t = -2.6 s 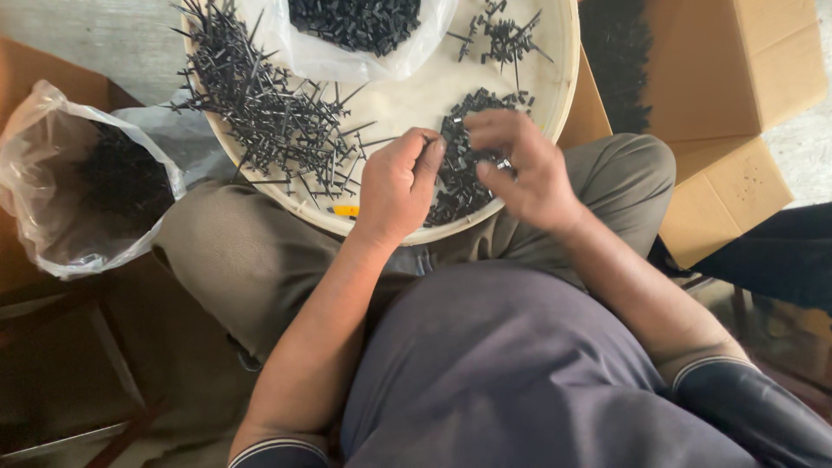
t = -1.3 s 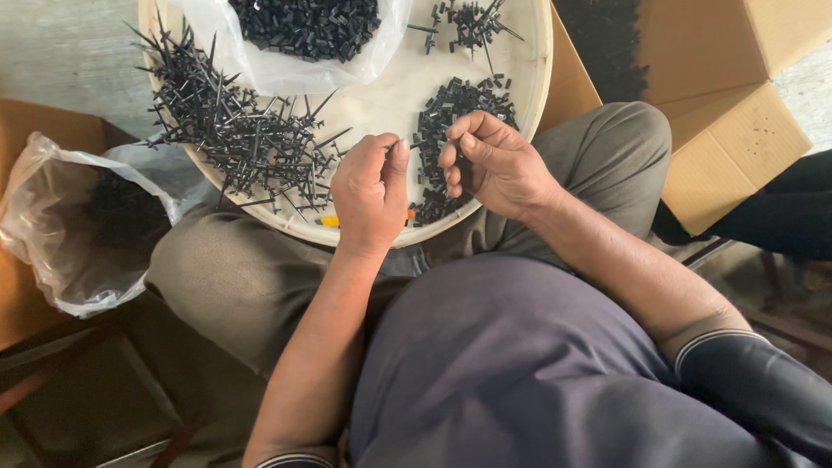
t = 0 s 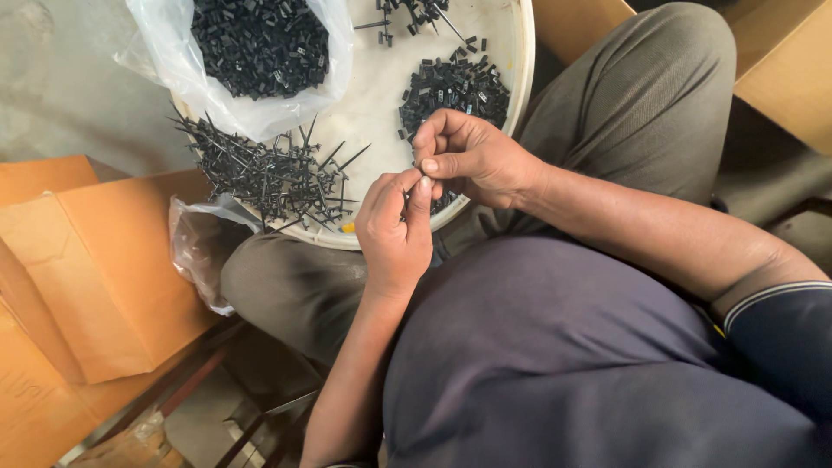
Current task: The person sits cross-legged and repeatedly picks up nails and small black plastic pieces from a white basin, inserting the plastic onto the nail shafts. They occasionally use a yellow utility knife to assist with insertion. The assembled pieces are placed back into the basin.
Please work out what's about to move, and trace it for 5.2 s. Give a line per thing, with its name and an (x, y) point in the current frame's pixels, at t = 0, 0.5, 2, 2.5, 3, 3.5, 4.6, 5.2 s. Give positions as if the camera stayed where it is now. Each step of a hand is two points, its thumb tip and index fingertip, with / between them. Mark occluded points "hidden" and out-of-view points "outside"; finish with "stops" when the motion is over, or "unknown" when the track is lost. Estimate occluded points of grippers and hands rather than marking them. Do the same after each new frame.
black plastic sprue: (421, 177) (428, 178) (406, 178) (388, 186) (403, 188) (393, 181) (277, 200) hidden
left hand: (425, 180)/(420, 173) (427, 186)/(424, 175) (402, 177)/(394, 175) (368, 169)/(381, 180) (395, 176)/(396, 182) (395, 190)/(393, 180) (288, 185)/(281, 180) (334, 176)/(324, 167)
right hand: (431, 159)/(425, 141) (439, 160)/(430, 142) (423, 173)/(434, 185) (423, 172)/(425, 167) (417, 174)/(420, 169) (432, 140)/(426, 150) (452, 89)/(446, 93) (380, 39)/(401, 27)

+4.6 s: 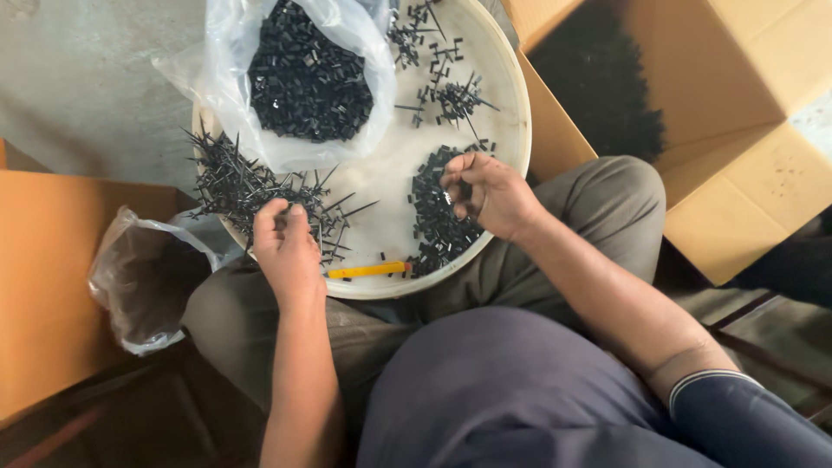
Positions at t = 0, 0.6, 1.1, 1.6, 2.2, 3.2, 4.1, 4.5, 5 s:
black plastic sprue: hidden (417, 108) (386, 196) (377, 210) (371, 217) (380, 221) (349, 231) hidden hidden
left hand: (299, 207)/(290, 201) (353, 209)/(342, 199) (374, 222)/(368, 203) (366, 214)/(370, 215) (365, 213)/(363, 211) (371, 211)/(370, 228) (336, 206)/(343, 225) (289, 206)/(269, 204) (370, 210)/(357, 197)
right hand: (468, 167)/(461, 169) (412, 115)/(431, 112) (407, 187)/(417, 194) (397, 210)/(405, 202) (410, 203)/(405, 210) (393, 219)/(402, 215) (395, 236)/(402, 232) (459, 130)/(458, 131) (401, 124)/(407, 116)

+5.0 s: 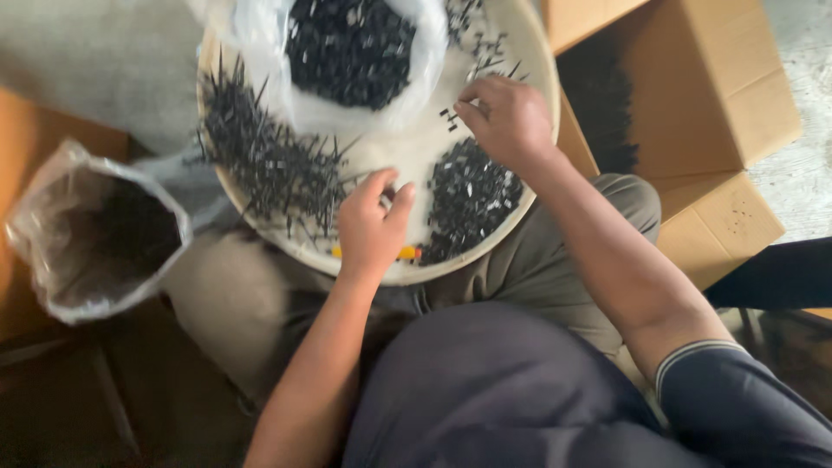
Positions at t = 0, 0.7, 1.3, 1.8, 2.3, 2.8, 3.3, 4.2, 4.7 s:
black plastic sprue: (455, 114) (425, 196) (428, 197) (396, 204) (420, 202) (426, 206) (394, 210) hidden hidden
black plastic sprue: hidden hidden hidden hidden hidden hidden hidden (492, 75) (484, 109)
left hand: (412, 188)/(397, 173) (416, 183)/(416, 189) (423, 188)/(418, 190) (401, 178)/(394, 208) (426, 189)/(411, 207) (427, 191)/(412, 203) (395, 178)/(387, 203) (412, 185)/(400, 185) (421, 193)/(402, 171)
right hand: (457, 107)/(463, 101) (447, 188)/(443, 175) (463, 185)/(452, 189) (440, 212)/(450, 206) (438, 202)/(437, 200) (452, 192)/(446, 199) (432, 228)/(443, 223) (503, 102)/(506, 72) (494, 109)/(497, 106)

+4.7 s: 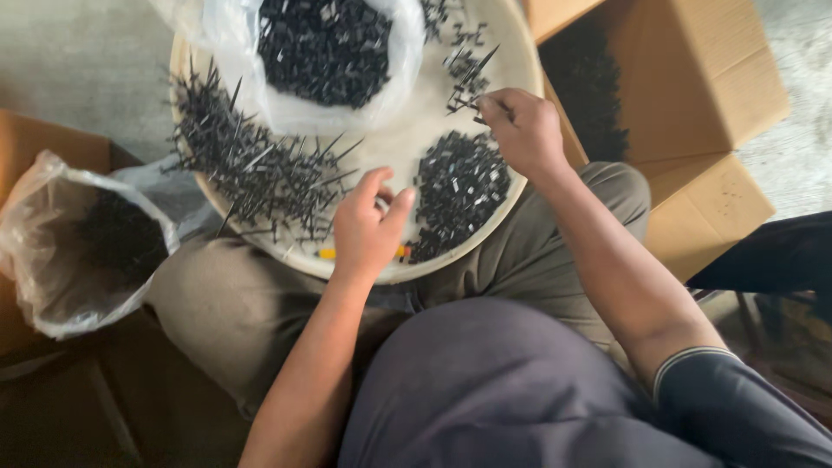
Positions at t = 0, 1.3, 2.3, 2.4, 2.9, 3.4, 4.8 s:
black plastic sprue: (471, 105) (421, 197) (423, 192) (423, 201) (398, 225) hidden hidden
black plastic sprue: hidden hidden hidden hidden (477, 73) (477, 73) (423, 196)
left hand: (410, 194)/(391, 172) (419, 196)/(412, 199) (427, 196)/(411, 212) (421, 194)/(404, 211) (392, 197)/(379, 220) (304, 171)/(283, 170) (425, 200)/(418, 200)
right hand: (482, 105)/(484, 102) (433, 196)/(434, 204) (428, 183)/(436, 195) (436, 172)/(436, 190) (415, 230)/(423, 225) (496, 116)/(501, 117) (444, 170)/(445, 188)

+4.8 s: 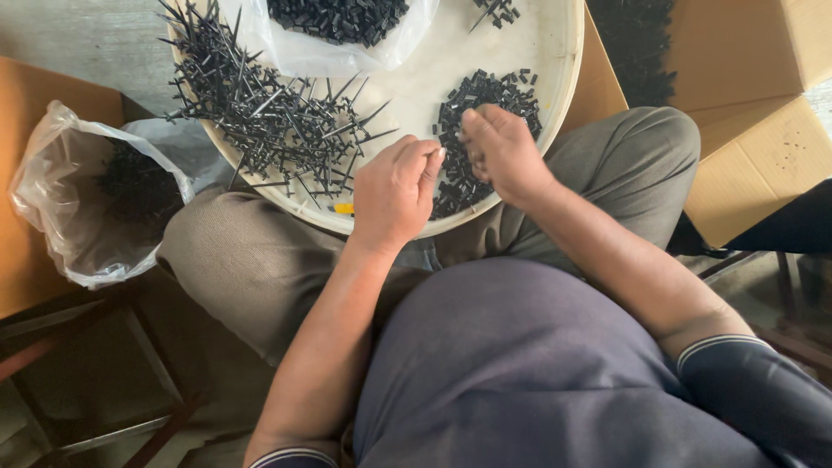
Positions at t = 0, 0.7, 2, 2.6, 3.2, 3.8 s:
black plastic sprue: (441, 148) (408, 157) (428, 161) (266, 103) hidden hidden
left hand: (441, 152)/(433, 152) (406, 128)/(407, 160) (426, 141)/(408, 168) (296, 113)/(288, 113) (393, 137)/(383, 140) (411, 146)/(398, 145)
right hand: (464, 119)/(465, 140) (455, 157)/(470, 155) (438, 168)/(446, 170) (502, 124)/(502, 110) (505, 16)/outside (514, 26)/(519, 10)

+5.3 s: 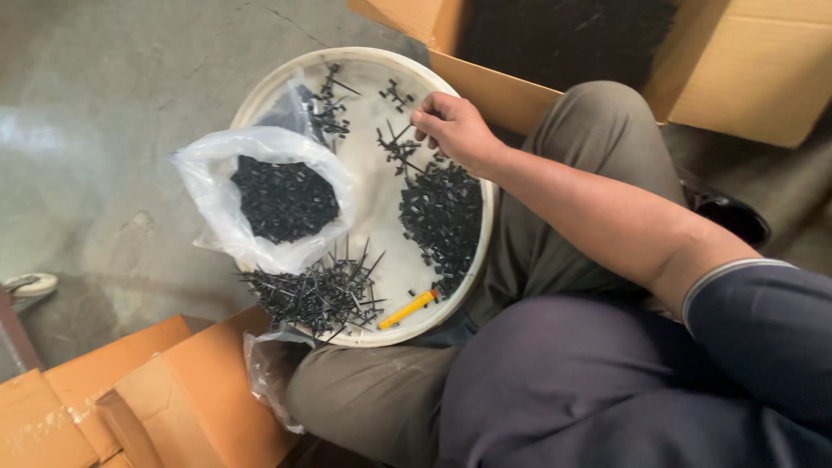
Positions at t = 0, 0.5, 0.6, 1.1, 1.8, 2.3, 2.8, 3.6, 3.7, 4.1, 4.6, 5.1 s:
black plastic sprue: (398, 138) (408, 135) (407, 135) (415, 128) (383, 196) (331, 296) (301, 315) (307, 314) (338, 290) (330, 297) (328, 300) (343, 285)
left hand: (410, 351)/(381, 331) (410, 394)/(374, 370) (410, 396)/(374, 371) (407, 386)/(371, 362) (407, 311)/(380, 290) (404, 261)/(401, 260) (370, 263)/(374, 265) (377, 254)/(374, 252) (383, 253)/(383, 253) (371, 240)/(387, 256) (374, 247)/(381, 249) (392, 253)/(391, 254)
right hand: (418, 117)/(422, 126) (429, 109)/(433, 118) (426, 113)/(429, 122) (429, 108)/(432, 115) (402, 168)/(410, 160) (395, 255)/(395, 248) (402, 244)/(395, 236) (414, 221)/(418, 230) (414, 233)/(425, 233) (409, 235)/(413, 232) (410, 255)/(411, 237) (415, 219)/(428, 219)

